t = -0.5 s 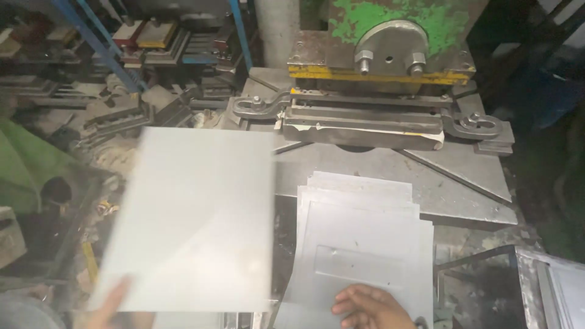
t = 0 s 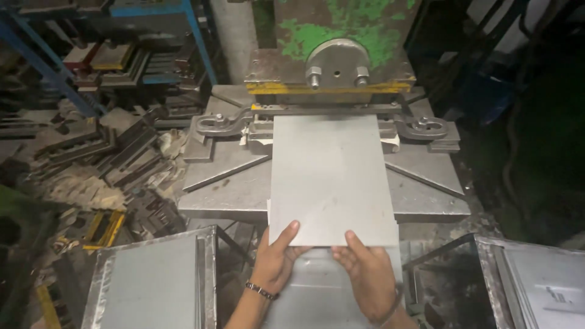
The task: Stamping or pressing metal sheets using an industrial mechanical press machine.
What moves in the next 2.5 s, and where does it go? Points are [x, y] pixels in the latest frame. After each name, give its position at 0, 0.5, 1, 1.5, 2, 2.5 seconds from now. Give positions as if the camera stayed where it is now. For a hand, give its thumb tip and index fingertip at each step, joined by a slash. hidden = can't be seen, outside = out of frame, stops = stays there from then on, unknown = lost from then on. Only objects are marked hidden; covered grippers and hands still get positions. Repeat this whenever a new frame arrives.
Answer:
flat grey metal sheet: [331, 180] [330, 181] [324, 208] [325, 211] [337, 192] [296, 227]
left hand: [294, 221]/[299, 211] [285, 220]/[287, 205] [280, 266]/[279, 244] [285, 270]/[282, 246] [290, 262]/[268, 221] [271, 264]/[273, 242]
right hand: [350, 234]/[341, 238] [351, 232]/[343, 237] [350, 276]/[341, 283] [355, 274]/[351, 282] [362, 285]/[365, 275] [363, 305]/[353, 293]

